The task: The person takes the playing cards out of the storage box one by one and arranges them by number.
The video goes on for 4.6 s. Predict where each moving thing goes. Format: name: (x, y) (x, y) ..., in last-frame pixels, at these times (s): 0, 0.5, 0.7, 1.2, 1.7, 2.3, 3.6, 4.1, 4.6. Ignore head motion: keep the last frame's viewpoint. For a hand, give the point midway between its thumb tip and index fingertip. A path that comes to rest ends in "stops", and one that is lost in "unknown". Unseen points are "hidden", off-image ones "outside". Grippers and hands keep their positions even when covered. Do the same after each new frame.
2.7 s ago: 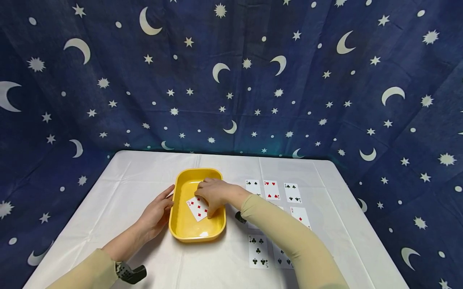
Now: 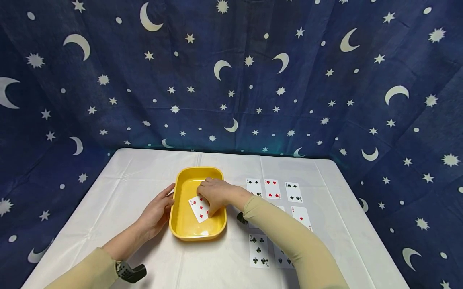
five of diamonds playing card: (200, 208) (200, 209) (201, 209) (200, 210) (204, 198) (236, 193) (310, 237) (311, 250) (310, 252)
right hand: (205, 208) (205, 209) (205, 211) (204, 211) (208, 200) (240, 195) (316, 240) (318, 253) (317, 255)

